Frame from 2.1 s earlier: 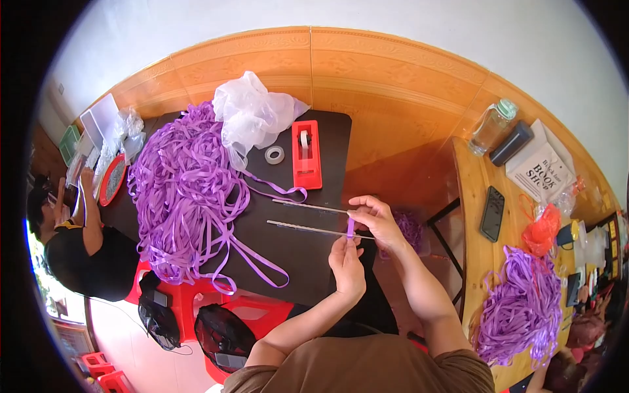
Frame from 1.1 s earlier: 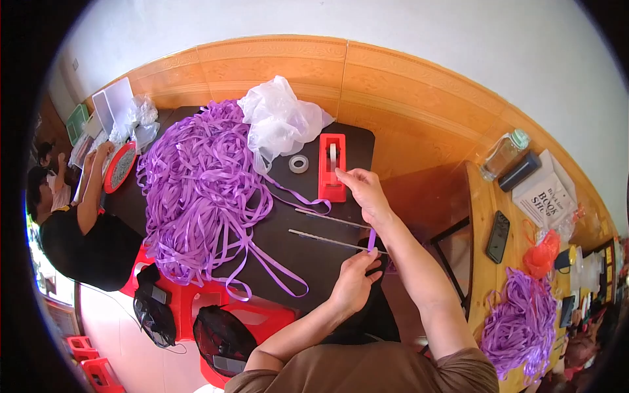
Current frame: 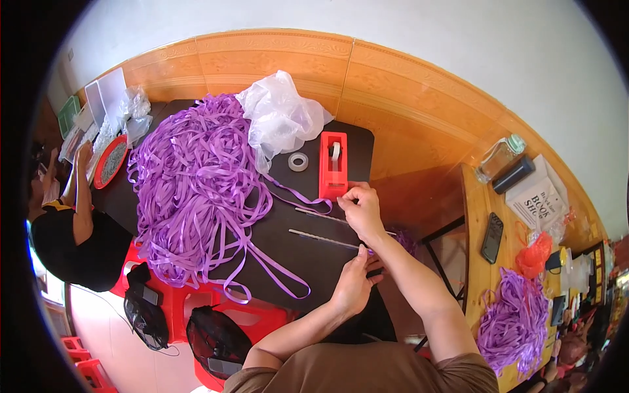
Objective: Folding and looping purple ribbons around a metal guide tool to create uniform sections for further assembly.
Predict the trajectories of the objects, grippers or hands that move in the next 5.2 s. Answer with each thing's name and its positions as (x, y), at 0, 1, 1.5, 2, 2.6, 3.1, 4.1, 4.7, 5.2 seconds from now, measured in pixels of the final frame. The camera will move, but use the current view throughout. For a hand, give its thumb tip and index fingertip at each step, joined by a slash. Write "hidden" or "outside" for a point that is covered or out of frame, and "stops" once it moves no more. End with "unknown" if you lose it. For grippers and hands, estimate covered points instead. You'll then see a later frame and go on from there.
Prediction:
right hand: (340, 199)/(344, 200) (373, 245)/(380, 243) (369, 244)/(381, 245) (367, 240)/(377, 240) (379, 242)/(373, 237) (371, 245)/(368, 234) (374, 240)/(370, 219) (368, 240)/(363, 219) (384, 227)/(363, 215)

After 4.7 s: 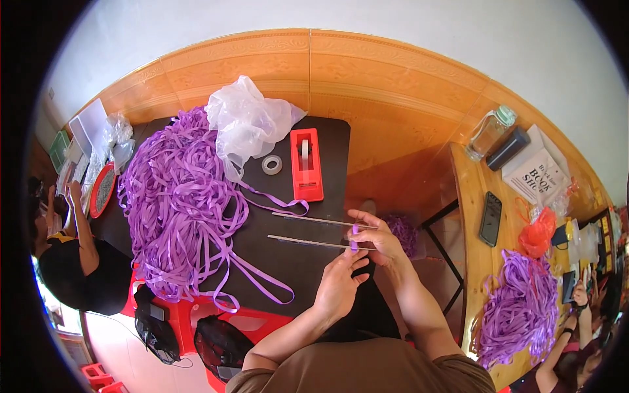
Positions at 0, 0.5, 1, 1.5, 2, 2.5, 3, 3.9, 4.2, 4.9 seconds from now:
purple ribbon: (355, 237) (355, 238) (354, 238) (358, 235) (362, 236) (355, 238) (393, 240) hidden hidden hidden
left hand: (344, 254)/(360, 250) (344, 254)/(360, 249) (344, 253)/(359, 250) (354, 254)/(365, 250) (367, 255)/(373, 250) (363, 265)/(364, 248) (357, 310)/(371, 292) (228, 231)/(228, 224) (253, 191)/(255, 187) (264, 198)/(267, 189)
right hand: (354, 237)/(349, 214) (369, 222)/(347, 211) (357, 235)/(349, 211) (367, 233)/(357, 218) (370, 228)/(365, 216) (355, 232)/(355, 223) (395, 234)/(395, 225) (430, 213)/(428, 212) (409, 229)/(406, 229) (396, 259)/(395, 259)

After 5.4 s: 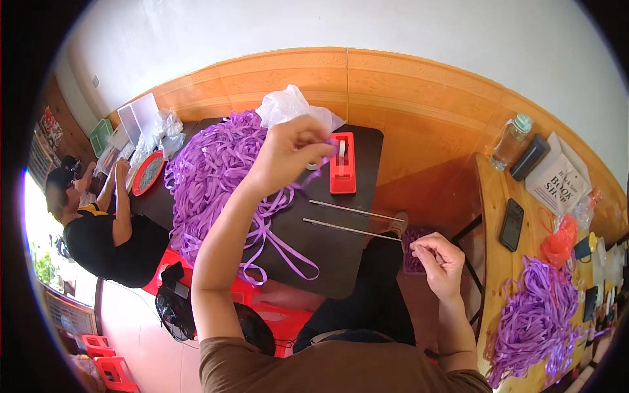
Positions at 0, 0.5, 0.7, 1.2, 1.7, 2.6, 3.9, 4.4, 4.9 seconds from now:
purple ribbon: (319, 167) (430, 254) (414, 269) (404, 273) (407, 273) (401, 281) (405, 275) (396, 283) (389, 259)
left hand: (328, 152)/(328, 149) (425, 252)/(435, 242) (402, 269)/(408, 260) (398, 280)/(404, 279) (401, 277)/(407, 280) (402, 293)/(399, 294) (398, 284)/(409, 279) (372, 296)/(383, 294) (387, 239)/(392, 199)
right hand: (419, 250)/(418, 246) (434, 272)/(446, 239) (419, 279)/(424, 258) (415, 263)/(418, 261) (416, 269)/(415, 264) (410, 288)/(409, 286) (411, 268)/(407, 268) (423, 265)/(421, 262) (380, 317)/(383, 315)

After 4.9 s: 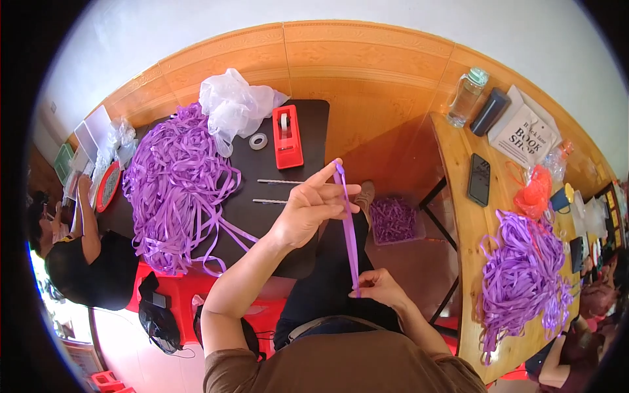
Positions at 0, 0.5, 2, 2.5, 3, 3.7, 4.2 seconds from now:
purple ribbon: (349, 229) (345, 233) (361, 249) (359, 263) (355, 283) (364, 277) (349, 275)
left hand: (340, 206)/(340, 163) (341, 201)/(336, 162) (360, 258)/(375, 242) (354, 271)/(358, 274) (352, 275)/(358, 280) (349, 280)/(354, 268) (359, 267)/(364, 272)
right hand: (353, 292)/(357, 289) (354, 303)/(355, 297) (394, 257)/(396, 232) (368, 270)/(370, 262) (370, 277)/(370, 271) (370, 266)/(369, 265) (373, 259)/(371, 255)

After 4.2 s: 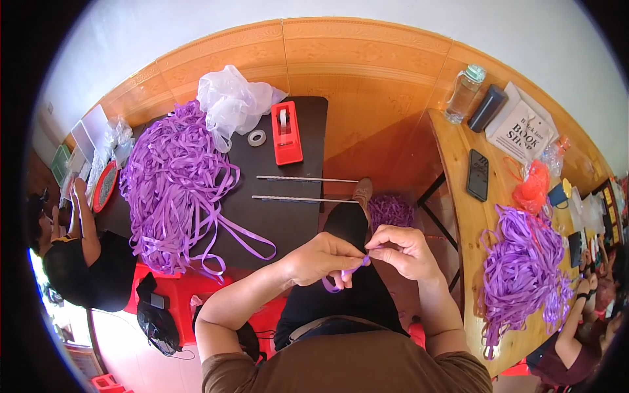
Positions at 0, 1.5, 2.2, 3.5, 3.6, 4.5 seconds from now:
purple ribbon: (350, 270) (341, 271) (358, 266) (350, 266) (350, 264) (341, 220)
left hand: (360, 262)/(365, 267) (348, 258)/(352, 263) (349, 271)/(351, 260) (363, 253)/(370, 255) (360, 251)/(369, 251) (329, 194)/(336, 165)
right hand: (374, 253)/(372, 250) (366, 265)/(367, 256) (365, 261)/(365, 260) (380, 239)/(377, 230) (380, 237)/(377, 228) (354, 276)/(351, 274)

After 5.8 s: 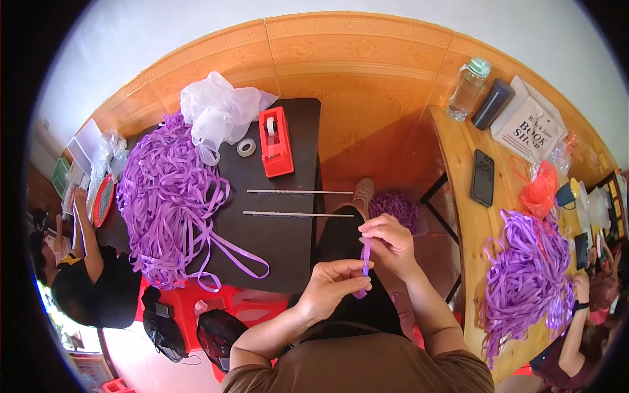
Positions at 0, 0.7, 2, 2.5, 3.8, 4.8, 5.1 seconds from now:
purple ribbon: (366, 259) (346, 206) (334, 243) (333, 254) (332, 255) (332, 249) (333, 248)
left hand: (365, 281)/(371, 266) (347, 223)/(349, 218) (331, 281)/(337, 282) (331, 301)/(335, 301) (331, 294)/(333, 295) (331, 304)/(333, 301) (324, 301)/(335, 298)
right hand: (367, 241)/(363, 238) (348, 177)/(345, 175) (334, 274)/(332, 273) (335, 297)/(333, 300) (339, 312)/(338, 312) (333, 275)/(328, 268) (330, 272)/(326, 264)

